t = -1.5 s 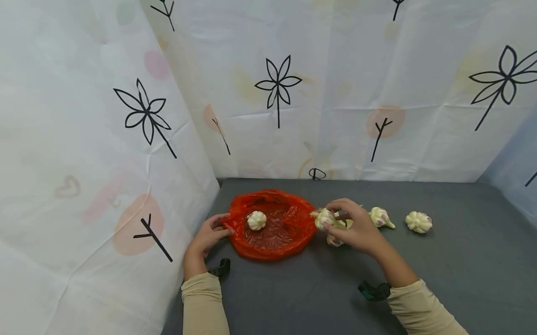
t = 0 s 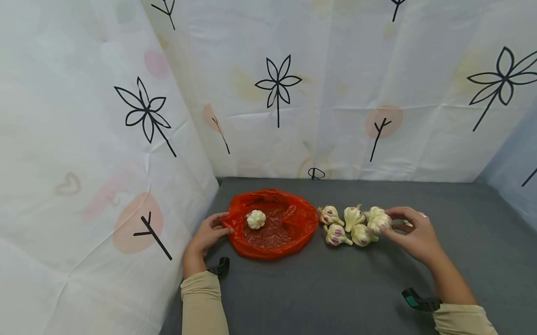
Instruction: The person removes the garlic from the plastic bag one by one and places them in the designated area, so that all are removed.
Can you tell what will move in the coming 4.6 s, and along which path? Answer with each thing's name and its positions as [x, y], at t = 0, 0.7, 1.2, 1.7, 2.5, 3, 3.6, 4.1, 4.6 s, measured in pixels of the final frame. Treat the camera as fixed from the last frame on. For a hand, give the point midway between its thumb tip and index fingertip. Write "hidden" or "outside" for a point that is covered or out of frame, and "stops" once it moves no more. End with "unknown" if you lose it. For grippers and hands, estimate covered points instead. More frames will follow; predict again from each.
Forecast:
white garlic bulb with long stem: [380, 222] [386, 228] [388, 230] stops
right hand: [384, 224] [390, 227] [391, 228] [390, 229] [392, 229] [392, 231] [393, 229] [388, 224] [369, 216]

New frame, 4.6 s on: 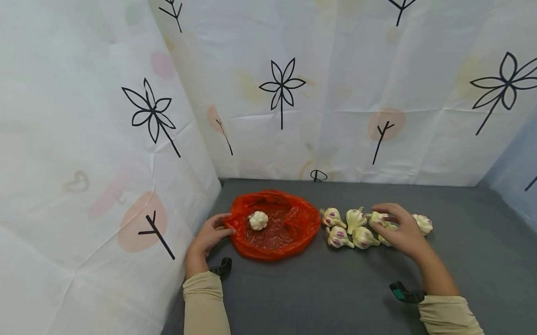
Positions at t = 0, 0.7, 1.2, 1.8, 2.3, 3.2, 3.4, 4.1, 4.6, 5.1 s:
right hand: [372, 218] [347, 212] [334, 210] [315, 207] [297, 209] [268, 214] [264, 215] [254, 220] stops

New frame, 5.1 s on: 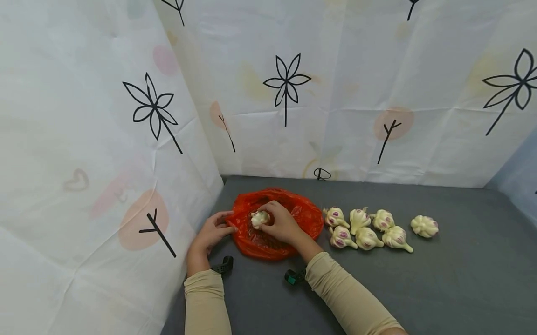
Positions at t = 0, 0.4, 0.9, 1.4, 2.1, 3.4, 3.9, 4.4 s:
white garlic bulb: [261, 220] [260, 219] [261, 217] [274, 212] [298, 210] [344, 212] [368, 215] [388, 220]
right hand: [256, 220] [256, 219] [259, 217] [271, 213] [298, 211] [346, 212] [371, 216] [392, 221]

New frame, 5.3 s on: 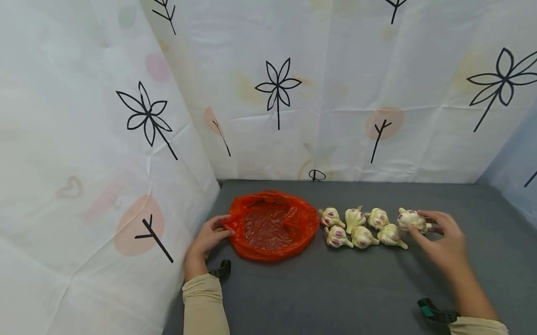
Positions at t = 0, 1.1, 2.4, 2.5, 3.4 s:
white garlic bulb: [411, 221] [435, 232] [425, 238] stops
right hand: [416, 223] [441, 233] [428, 238] [426, 237] [425, 231]

